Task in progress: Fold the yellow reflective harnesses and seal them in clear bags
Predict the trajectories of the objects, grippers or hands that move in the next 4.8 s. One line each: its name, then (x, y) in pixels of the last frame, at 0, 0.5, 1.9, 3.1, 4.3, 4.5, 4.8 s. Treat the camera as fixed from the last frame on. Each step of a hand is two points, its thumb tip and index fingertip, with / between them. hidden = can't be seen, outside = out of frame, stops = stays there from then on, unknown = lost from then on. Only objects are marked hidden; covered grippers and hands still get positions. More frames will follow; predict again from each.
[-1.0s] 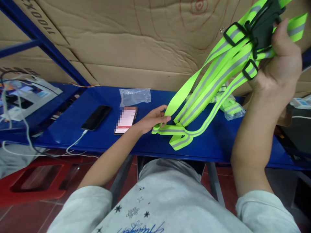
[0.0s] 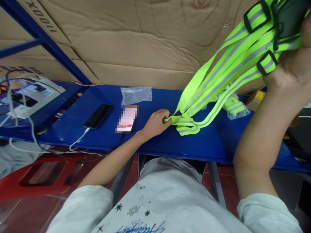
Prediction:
yellow reflective harness: (233, 65) (205, 78) (176, 112) (168, 123) (170, 115) (169, 114) (173, 109)
left hand: (171, 120)/(165, 120) (182, 110)/(178, 68) (181, 106)/(183, 99) (162, 88)/(184, 104) (163, 79)/(176, 90) (170, 90)/(177, 92) (176, 100)/(180, 94)
right hand: (303, 2)/outside (226, 41)/(221, 40) (165, 97)/(166, 86) (177, 105)/(160, 99) (172, 100)/(156, 94) (176, 100)/(165, 85) (170, 98)/(171, 91)

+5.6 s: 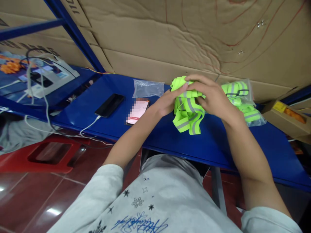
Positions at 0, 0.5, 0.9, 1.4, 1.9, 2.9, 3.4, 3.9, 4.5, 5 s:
yellow reflective harness: (188, 105) (193, 103) (194, 96) (186, 99) (193, 96) (197, 103) (201, 105) (202, 104) (227, 100) (217, 106)
clear zip bag: (149, 89) (149, 89) (149, 89) (149, 89) (149, 89) (149, 89) (149, 89) (152, 90) (185, 109) (177, 104)
left hand: (188, 83)/(194, 88) (198, 105)/(196, 95) (193, 89)/(194, 90) (189, 84)/(192, 86) (193, 104)/(191, 81) (201, 108)/(198, 92) (190, 105)/(191, 89) (143, 90)/(137, 89) (194, 133)/(201, 128) (191, 117)/(192, 114)
right hand: (194, 98)/(182, 92) (190, 100)/(189, 88) (190, 89)/(194, 78) (191, 93)/(183, 86) (189, 99)/(190, 86) (207, 99)/(204, 91) (202, 104)/(206, 96) (202, 102)/(207, 96) (225, 99)/(235, 93) (214, 106)/(224, 98)

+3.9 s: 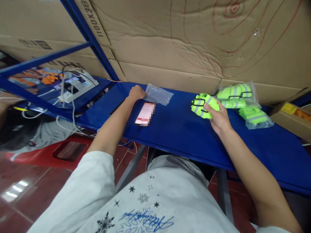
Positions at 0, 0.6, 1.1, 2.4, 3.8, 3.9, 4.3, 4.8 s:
yellow reflective harness: (204, 106) (229, 102) (219, 108) (206, 119) (208, 121) (207, 119) (211, 113) (224, 127)
clear zip bag: (158, 95) (187, 110) (180, 106) (180, 102) (180, 111) stops
left hand: (151, 95)/(145, 94) (197, 134)/(204, 129) (195, 119)/(196, 116) (193, 114)/(197, 108) (209, 131)/(213, 112) (209, 128)/(212, 113) (216, 119)/(209, 109) (207, 127)/(213, 108)
right hand: (204, 104)/(209, 99) (226, 101)/(237, 95) (216, 108)/(227, 100) (202, 118)/(206, 110) (204, 117)/(211, 105) (207, 113)/(210, 103) (215, 123)/(213, 107) (217, 134)/(222, 126)

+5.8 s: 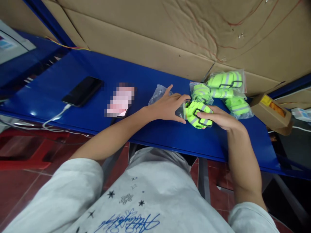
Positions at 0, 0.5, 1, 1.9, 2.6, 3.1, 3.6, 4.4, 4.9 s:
yellow reflective harness: (198, 115) (195, 111) (192, 112) (188, 108) (171, 101) (174, 113) (178, 113) (176, 114) (177, 119)
clear zip bag: (166, 101) (164, 96) (164, 102) (167, 100) (173, 101) (179, 110) (180, 108) (178, 110) (178, 115)
left hand: (185, 122)/(190, 99) (184, 120)/(195, 96) (186, 122)/(190, 100) (191, 121)/(198, 96) (193, 133)/(213, 112) (193, 114)/(193, 102) (193, 92)/(190, 97) (181, 87)/(184, 90) (185, 89)/(186, 93)
right hand: (195, 116)/(192, 115) (196, 104)/(194, 104) (188, 110)/(194, 110) (188, 111)/(189, 99) (187, 106)/(189, 106) (199, 105)/(190, 95) (198, 104)/(196, 95) (199, 103)/(200, 105) (198, 104)/(198, 106)

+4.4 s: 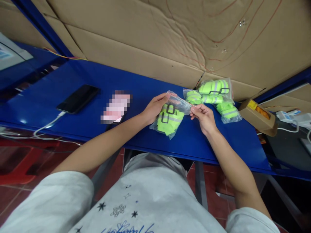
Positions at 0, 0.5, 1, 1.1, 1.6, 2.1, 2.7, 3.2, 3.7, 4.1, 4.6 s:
yellow reflective harness: (170, 120) (171, 124) (172, 125) (172, 126) (171, 129) (171, 130) (171, 133) stops
clear zip bag: (171, 115) (171, 120) (172, 121) (173, 122) (171, 125) (171, 127) (171, 129) stops
left hand: (173, 94)/(176, 97) (177, 97)/(178, 100) (177, 98)/(177, 101) (175, 98)/(176, 101) (179, 104)/(179, 106) (181, 108)/(179, 108) (182, 110)/(181, 111) (182, 112)/(182, 113) (182, 112)/(181, 113) (181, 111)/(181, 114) (180, 109)/(176, 117)
right hand: (190, 108)/(192, 110) (189, 110)/(190, 112) (190, 111)/(192, 113) (190, 111)/(192, 112) (185, 114)/(186, 114) (184, 114)/(183, 113) (183, 113)/(182, 115) (182, 114)/(181, 112) (180, 115)/(182, 115) (180, 116)/(182, 116) (180, 116)/(184, 120)

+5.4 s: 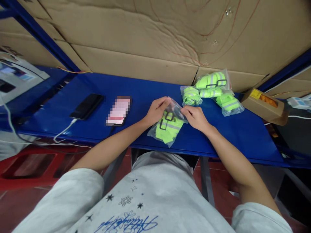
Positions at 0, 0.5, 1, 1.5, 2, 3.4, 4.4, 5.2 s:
yellow reflective harness: (169, 127) (165, 92) (163, 92) (163, 92) (163, 92) (160, 82) (164, 94) (161, 95)
clear zip bag: (169, 124) (166, 92) (163, 91) (163, 91) (163, 91) (160, 82) (166, 97) (166, 97)
left hand: (171, 97)/(171, 107) (156, 70)/(156, 77) (123, 101)/(121, 92) (109, 116)/(112, 110) (145, 120)/(146, 112) (156, 92)/(154, 85) (180, 107)/(174, 105) (167, 99)/(171, 98)
right hand: (181, 109)/(185, 117) (177, 115)/(178, 117) (173, 116)/(175, 116) (170, 112)/(174, 113) (170, 112)/(173, 114) (178, 109)/(175, 102) (177, 106)/(177, 110) (181, 105)/(184, 108)

